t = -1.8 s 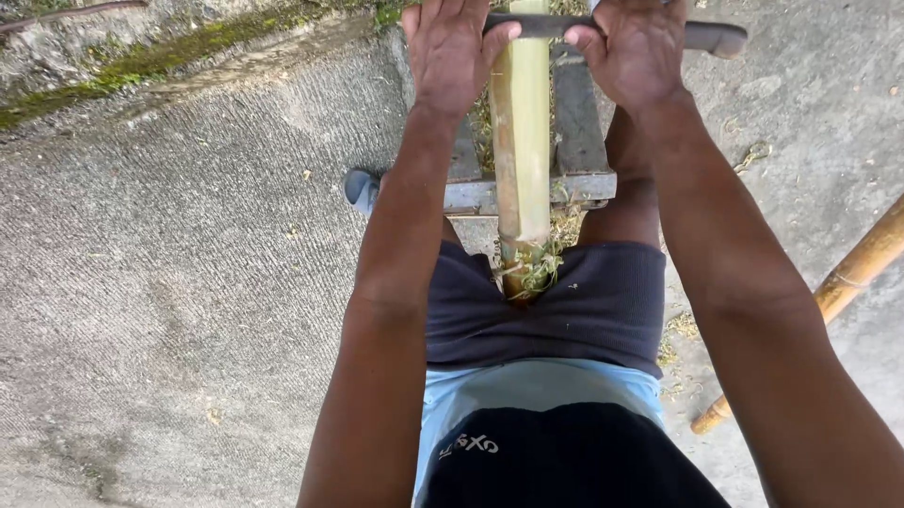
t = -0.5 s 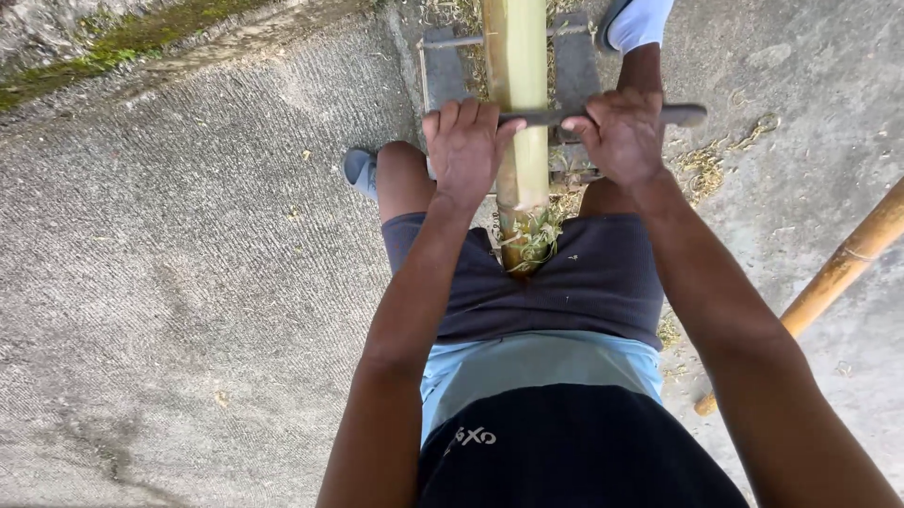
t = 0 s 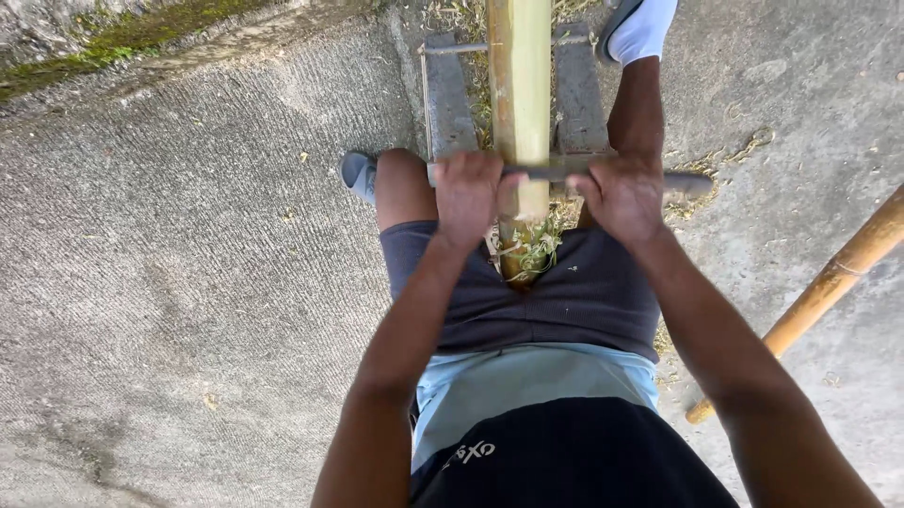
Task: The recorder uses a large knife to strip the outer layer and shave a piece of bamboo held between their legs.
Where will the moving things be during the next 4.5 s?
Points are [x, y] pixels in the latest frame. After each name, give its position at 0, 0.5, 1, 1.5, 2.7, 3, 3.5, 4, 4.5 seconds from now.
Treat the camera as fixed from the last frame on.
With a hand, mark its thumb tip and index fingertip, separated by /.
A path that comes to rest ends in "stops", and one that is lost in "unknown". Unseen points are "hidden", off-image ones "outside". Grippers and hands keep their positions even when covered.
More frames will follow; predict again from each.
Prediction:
large dark knife: [568, 175] [563, 69] [580, 223] [583, 17] [594, 84] [598, 121] [596, 126] [597, 182] [604, 186]
left hand: [525, 177]/[495, 171] [500, 79]/[465, 73] [536, 215]/[509, 201] [530, 23]/[500, 11] [536, 80]/[507, 68] [539, 115]/[512, 103] [534, 121]/[509, 112] [536, 162]/[513, 152] [542, 181]/[518, 173]
right hand: [570, 177]/[596, 188] [545, 81]/[582, 87] [578, 222]/[599, 209] [580, 27]/[616, 30] [580, 86]/[620, 96] [583, 122]/[617, 129] [578, 126]/[610, 128] [582, 173]/[606, 167] [586, 196]/[603, 187]

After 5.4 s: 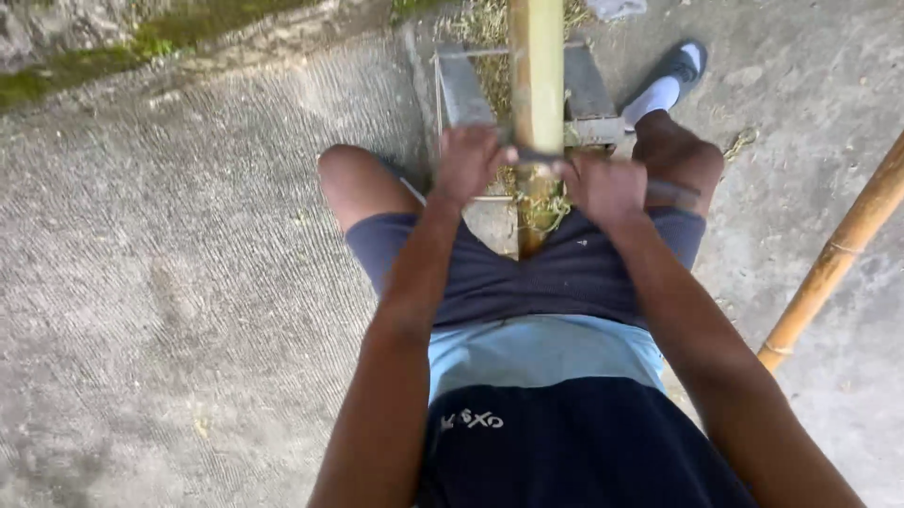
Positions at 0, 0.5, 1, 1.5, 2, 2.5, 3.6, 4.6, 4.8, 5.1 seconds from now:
large dark knife: [568, 164] [575, 196] [574, 206] [573, 189] [578, 207] [557, 139] [580, 143] [575, 64] [574, 96] [578, 141]
left hand: [515, 160]/[496, 156] [521, 186]/[502, 175] [521, 194]/[502, 188] [523, 188]/[502, 185] [530, 202]/[506, 197] [507, 133]/[481, 114] [533, 132]/[505, 121] [525, 61]/[495, 49] [526, 93]/[498, 78] [529, 136]/[501, 118]
right hand: [557, 173]/[574, 175] [562, 195]/[573, 186] [560, 197]/[583, 199] [560, 190]/[579, 185] [570, 207]/[594, 209] [545, 144]/[572, 149] [574, 147]/[599, 153] [560, 67]/[593, 72] [561, 101]/[591, 104] [567, 146]/[594, 149]

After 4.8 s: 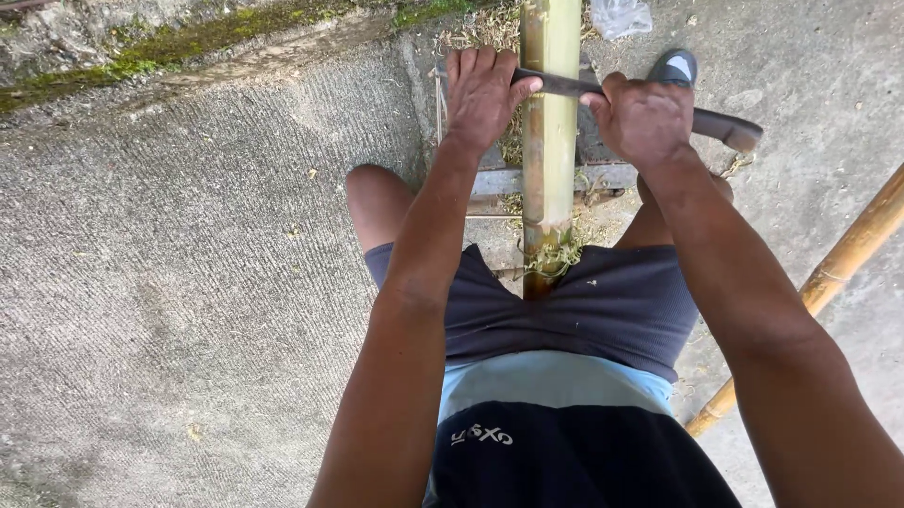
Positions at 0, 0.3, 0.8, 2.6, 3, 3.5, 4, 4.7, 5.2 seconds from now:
large dark knife: [596, 92] [597, 142] [595, 202] [589, 14] [591, 89] [584, 193] [593, 68] [615, 20] [624, 3]
left hand: [544, 86]/[512, 66] [544, 134]/[513, 112] [547, 193]/[519, 179] unknown
right hand: [582, 97]/[613, 101] [584, 147]/[613, 150] [587, 210]/[608, 209] [574, 17]/[608, 24] [580, 93]/[608, 103] [574, 195]/[595, 195] [585, 73]/[614, 86] [580, 41]/[633, 24] [581, 14]/outside

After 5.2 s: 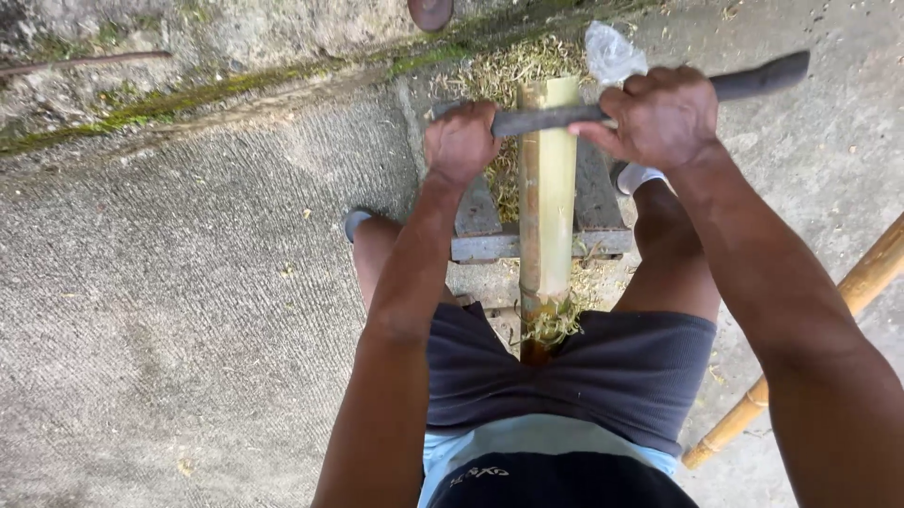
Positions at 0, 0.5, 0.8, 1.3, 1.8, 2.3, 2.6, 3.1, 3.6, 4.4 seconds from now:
large dark knife: [616, 109] [618, 103] [621, 104] [620, 60] [617, 116] [614, 70] [611, 120] [592, 72] [597, 160] [597, 227]
left hand: [494, 112]/[489, 107] [495, 98]/[485, 107] [495, 97]/[486, 108] [491, 89]/[486, 89] [490, 104]/[483, 107] [483, 82]/[479, 81] [484, 121]/[485, 126] [529, 71]/[501, 53] [535, 163]/[508, 154] [538, 233]/[516, 229]
right hand: [574, 125]/[627, 109] [574, 117]/[632, 105] [583, 119]/[635, 107] [584, 100]/[633, 85] [580, 121]/[628, 109] [587, 99]/[634, 100] [578, 131]/[629, 124] [575, 84]/[611, 88] [574, 169]/[606, 167] [575, 236]/[598, 228]

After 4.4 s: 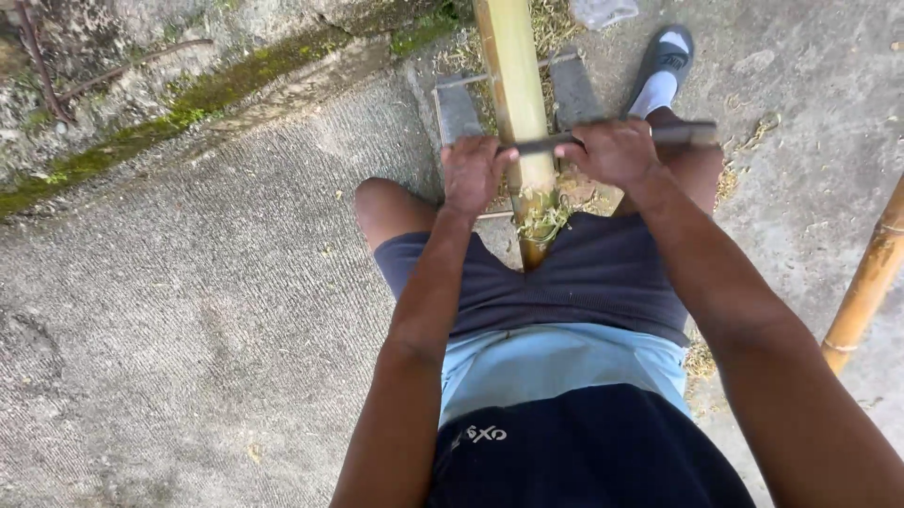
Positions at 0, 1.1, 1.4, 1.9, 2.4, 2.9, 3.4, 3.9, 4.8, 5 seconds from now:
large dark knife: [576, 140] [569, 114] [574, 131] [568, 122] [575, 146] [578, 144] [578, 147] [584, 147] [557, 71] [554, 0]
left hand: [517, 151]/[498, 153] [516, 130]/[497, 134] [519, 142]/[500, 148] [511, 133]/[490, 138] [519, 147]/[501, 148] [520, 154]/[502, 155] [525, 157]/[504, 158] [526, 153]/[509, 153] [502, 69]/[486, 59] [487, 9]/[471, 7]
right hand: [555, 151]/[581, 143] [554, 128]/[580, 127] [554, 142]/[577, 137] [554, 136]/[571, 133] [558, 142]/[573, 136] [561, 152]/[578, 147] [566, 161]/[581, 152] [565, 157]/[568, 135] [542, 78]/[565, 80] [532, 2]/[555, 5]

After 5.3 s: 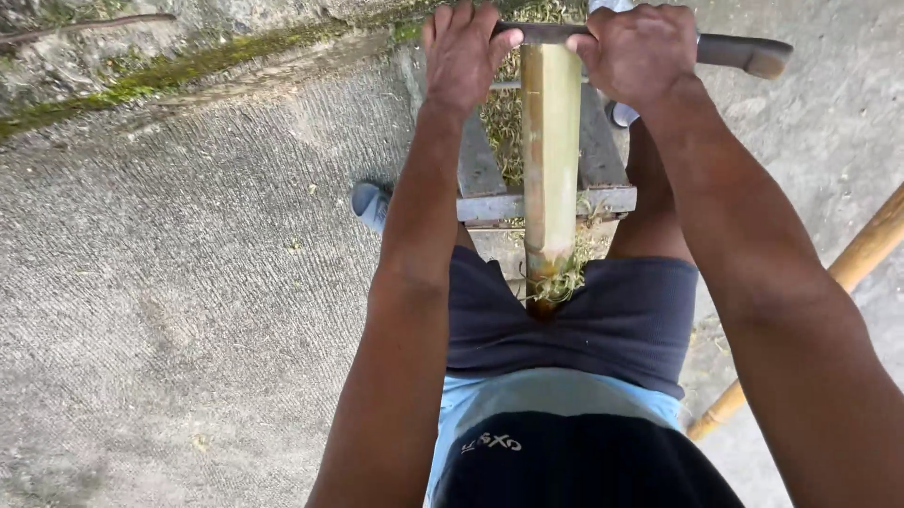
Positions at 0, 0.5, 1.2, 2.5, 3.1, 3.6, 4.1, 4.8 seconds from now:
large dark knife: [602, 37] [593, 69] [578, 191] [576, 233] [583, 45] [581, 109] [581, 205] [583, 222]
left hand: [525, 38]/[496, 24] [520, 70]/[501, 34] [521, 186]/[501, 167] [525, 220]/[507, 205] unknown
right hand: [571, 43]/[600, 45] [568, 75]/[594, 67] [562, 197]/[592, 198] [572, 234]/[597, 244] [567, 53]/[598, 54] [560, 116]/[595, 112] [563, 209]/[593, 212] [565, 225]/[592, 223]

